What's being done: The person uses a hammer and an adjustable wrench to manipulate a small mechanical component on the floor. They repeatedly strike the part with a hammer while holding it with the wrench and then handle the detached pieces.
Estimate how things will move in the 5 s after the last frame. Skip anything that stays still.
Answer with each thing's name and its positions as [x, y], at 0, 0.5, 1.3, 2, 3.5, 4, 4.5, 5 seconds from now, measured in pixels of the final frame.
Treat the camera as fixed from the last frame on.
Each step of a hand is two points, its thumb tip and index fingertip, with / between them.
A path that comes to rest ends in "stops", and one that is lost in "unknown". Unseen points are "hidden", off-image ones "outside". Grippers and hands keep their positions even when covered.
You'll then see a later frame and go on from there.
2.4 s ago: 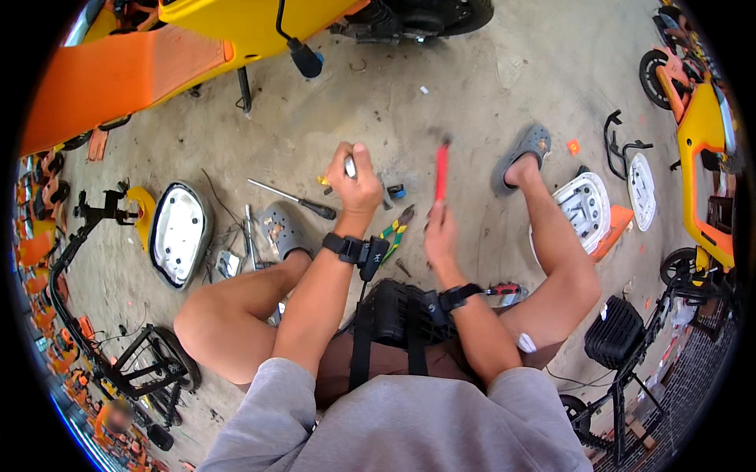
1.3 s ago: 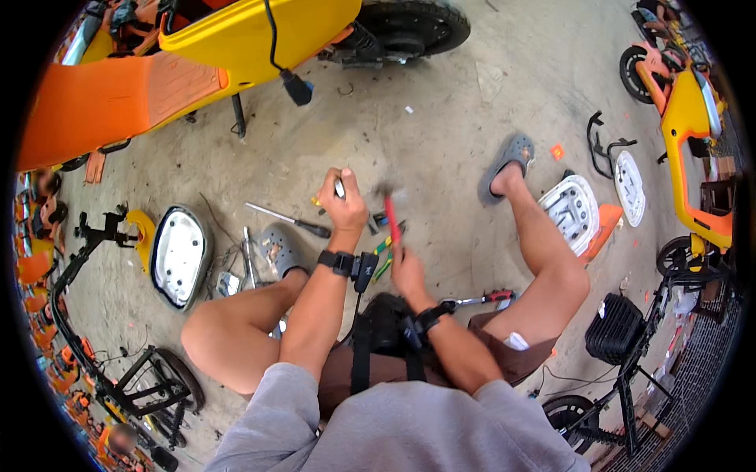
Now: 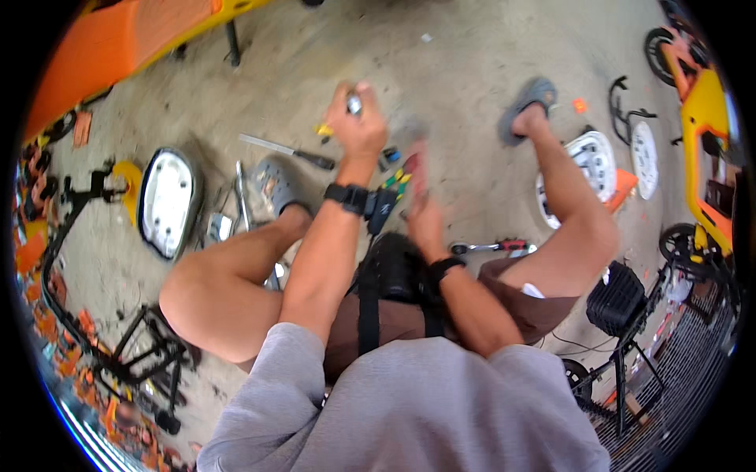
red-handled claw hammer: [417, 175] [416, 127] [458, 144] [457, 60] [402, 133] [397, 118] [429, 120] [420, 115]
large silver adjustable wrench: [356, 109] [335, 116] [328, 125] [333, 58] [329, 66] [313, 77] [321, 77] [333, 79]
blue and black plug connector: [391, 156] [377, 159] [389, 158] [374, 91] [376, 89] [357, 92] [354, 99] [351, 101]
left hand: [362, 84]/[360, 104] [339, 88]/[343, 105] [323, 92]/[327, 108] [346, 37]/[346, 57] [337, 42]/[336, 59] [322, 62]/[323, 80] [327, 57]/[331, 69] [342, 66]/[345, 70]
right hand: [423, 188]/[423, 193] [417, 156]/[417, 162] [452, 157]/[444, 177] [428, 93]/[413, 117] [406, 139]/[402, 156] [403, 130]/[402, 145] [426, 123]/[417, 144] [422, 119]/[413, 134]

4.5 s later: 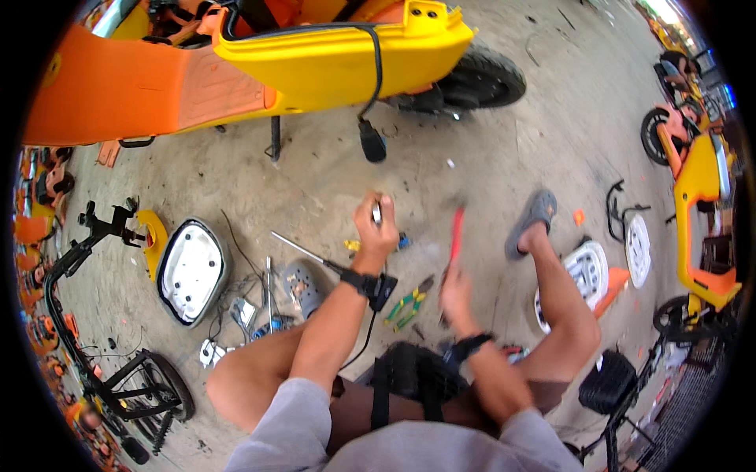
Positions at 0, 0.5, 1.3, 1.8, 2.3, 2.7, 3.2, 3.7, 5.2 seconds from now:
red-handled claw hammer: [455, 253] [448, 249] [600, 180] [618, 137] [632, 161] [457, 256] [479, 254] [429, 274] [595, 136]
large silver adjustable wrench: [377, 215] [387, 219] [367, 211] [368, 210] [359, 214] [342, 228] [388, 199] [385, 204] [382, 199]
blue and black plug connector: [403, 241] [400, 241] [395, 243] [391, 244] [385, 249] [383, 253] [425, 227] [413, 221] [406, 228]
left hand: [385, 198]/[386, 208] [397, 210]/[396, 210] [374, 194]/[374, 209] [377, 188]/[376, 205] [368, 193]/[368, 207] [353, 202]/[354, 217] [395, 179]/[391, 194] [402, 182]/[399, 196] [388, 179]/[386, 192]
right hand: [452, 257]/[441, 272] [450, 255]/[439, 263] [536, 211]/[515, 209] [541, 171]/[517, 147] [622, 181]/[575, 181] [460, 269]/[453, 283] [486, 255]/[470, 272] [432, 272]/[429, 279] [586, 154]/[551, 172]

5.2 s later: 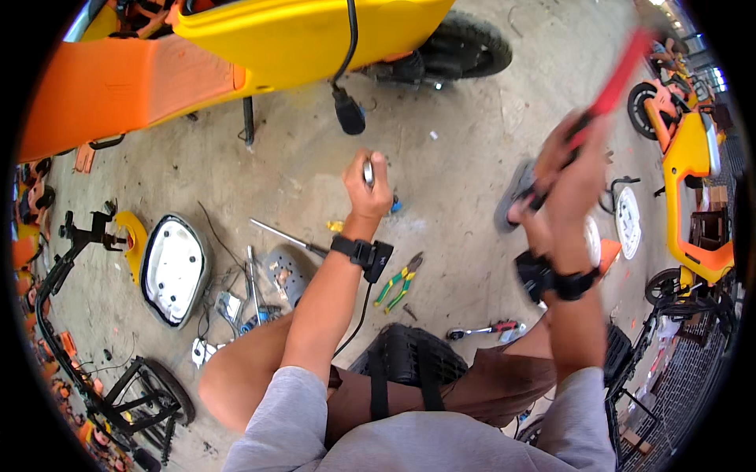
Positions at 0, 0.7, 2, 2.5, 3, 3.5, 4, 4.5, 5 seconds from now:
red-handled claw hammer: [602, 106] [633, 113] [623, 135] [610, 103] [527, 192] [448, 235] [453, 187] [629, 115] [494, 258]
large silver adjustable wrench: [369, 176] [362, 174] [367, 171] [380, 178] [395, 179] [353, 186] [379, 169] [364, 170] [365, 188]
blue and black plug connector: [396, 205] [392, 206] [396, 208] [398, 213] [398, 211] [398, 209] [409, 205] [397, 209] [401, 232]
left hand: [374, 153]/[373, 167] [372, 152]/[371, 168] [376, 150]/[374, 165] [391, 155]/[386, 168] [407, 158]/[403, 170] [366, 161]/[365, 176] [388, 151]/[387, 166] [372, 149]/[370, 165] [344, 150]/[348, 167]
right hand: [593, 125]/[554, 143] [609, 143]/[559, 136] [583, 156]/[544, 153] [612, 116]/[560, 129] [498, 199]/[490, 214] [425, 253]/[428, 255] [452, 234]/[452, 232] [602, 131]/[557, 134] [458, 252]/[453, 259]

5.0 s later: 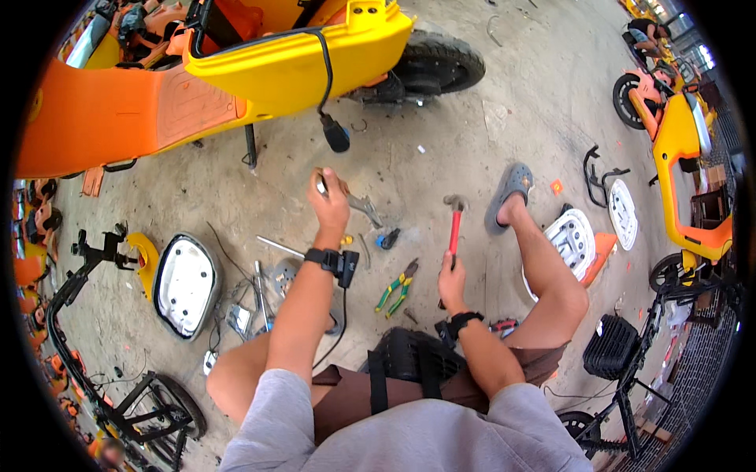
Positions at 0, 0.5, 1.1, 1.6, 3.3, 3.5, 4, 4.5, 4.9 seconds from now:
large silver adjustable wrench: [348, 201] [342, 209] [338, 210] [347, 203] [349, 202] [349, 203] [347, 203] [333, 210] [338, 209]
blue and black plug connector: [387, 238] [387, 238] [411, 238] [449, 209] [450, 200] [450, 200] [449, 199] [399, 221] [387, 212]
left hand: [327, 168]/[333, 183] [315, 194]/[313, 187] [316, 193]/[313, 189] [365, 184]/[360, 182] [362, 182]/[355, 181] [361, 183]/[354, 180] [358, 183]/[352, 181] [279, 186]/[301, 182] [285, 189]/[306, 195]
right hand: [445, 254]/[442, 262] [403, 256]/[408, 234] [421, 226]/[403, 241] [467, 190]/[434, 193] [448, 225]/[435, 198] [453, 217]/[446, 204] [458, 205]/[458, 213] [407, 211]/[398, 225] [393, 220]/[396, 215]

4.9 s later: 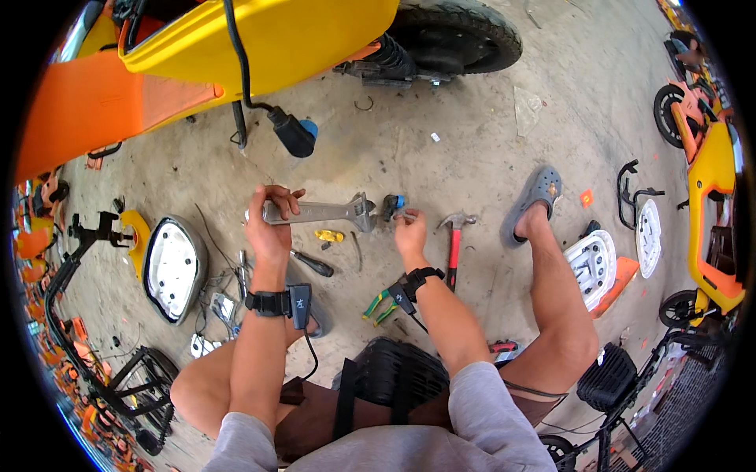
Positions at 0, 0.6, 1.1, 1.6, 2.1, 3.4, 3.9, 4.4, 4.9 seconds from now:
red-handled claw hammer: [454, 254] [454, 254] [454, 254] [454, 254] [461, 254] [492, 150] [541, 159] [461, 197] [418, 234]
large silver adjustable wrench: [321, 212] [317, 211] [323, 210] [340, 206] [354, 197] [347, 216] [403, 242] [344, 217] [370, 221]
blue and black plug connector: [393, 206] [401, 213] [393, 213] [391, 214] [390, 213] [386, 218] [387, 217] [388, 216] [407, 265]
left hand: [259, 186]/[284, 193] [286, 187]/[298, 197] [298, 185]/[309, 196] [326, 177]/[328, 199] [364, 172]/[364, 191] [360, 190]/[361, 205] [411, 219]/[405, 224] [351, 191]/[354, 208] [385, 198]/[379, 208]
right hand: [400, 216]/[405, 209] [400, 220]/[400, 202] [391, 220]/[396, 209] [408, 206]/[412, 198] [452, 268]/[463, 268] [482, 180]/[464, 196] [524, 176]/[499, 190] [455, 211]/[450, 218] [419, 244]/[420, 251]

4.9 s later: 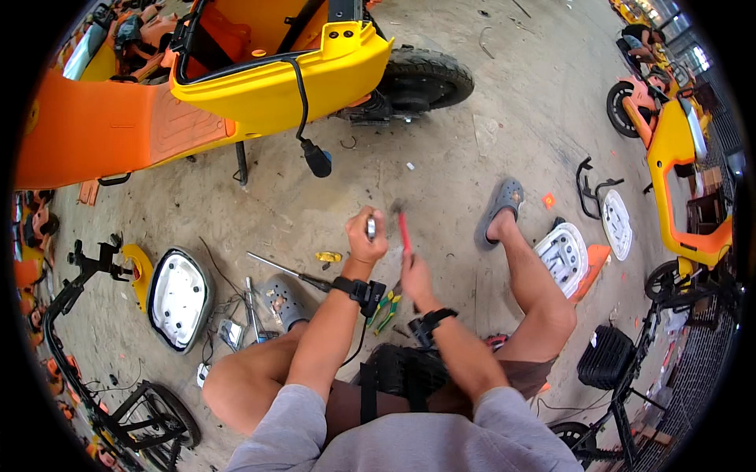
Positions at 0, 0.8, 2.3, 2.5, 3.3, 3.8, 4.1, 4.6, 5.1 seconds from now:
red-handled claw hammer: [406, 244] [458, 264] [456, 261] [456, 261] [456, 261] [456, 261] [456, 261] [455, 263] [437, 261]
large silver adjustable wrench: [371, 229] [351, 230] [340, 235] [343, 235] [347, 234] [342, 227] [345, 231] [353, 226] [346, 228]
blue and black plug connector: [399, 277] [432, 340] [432, 340] [407, 237] [380, 234] [371, 236] [371, 240] [384, 230] [383, 237]
left hand: [381, 210]/[376, 219] [340, 203]/[343, 218] [318, 222]/[323, 238] [322, 224]/[324, 242] [320, 223]/[324, 244] [313, 209]/[314, 226] [320, 217]/[319, 235] [345, 201]/[344, 215] [343, 205]/[346, 220]
right hand: [408, 252]/[409, 261] [452, 284]/[461, 281] [409, 244]/[419, 243] [406, 236]/[416, 235] [377, 232]/[384, 241] [379, 241]/[377, 232] [370, 240]/[373, 237] [444, 264]/[461, 262] [436, 261]/[436, 269]

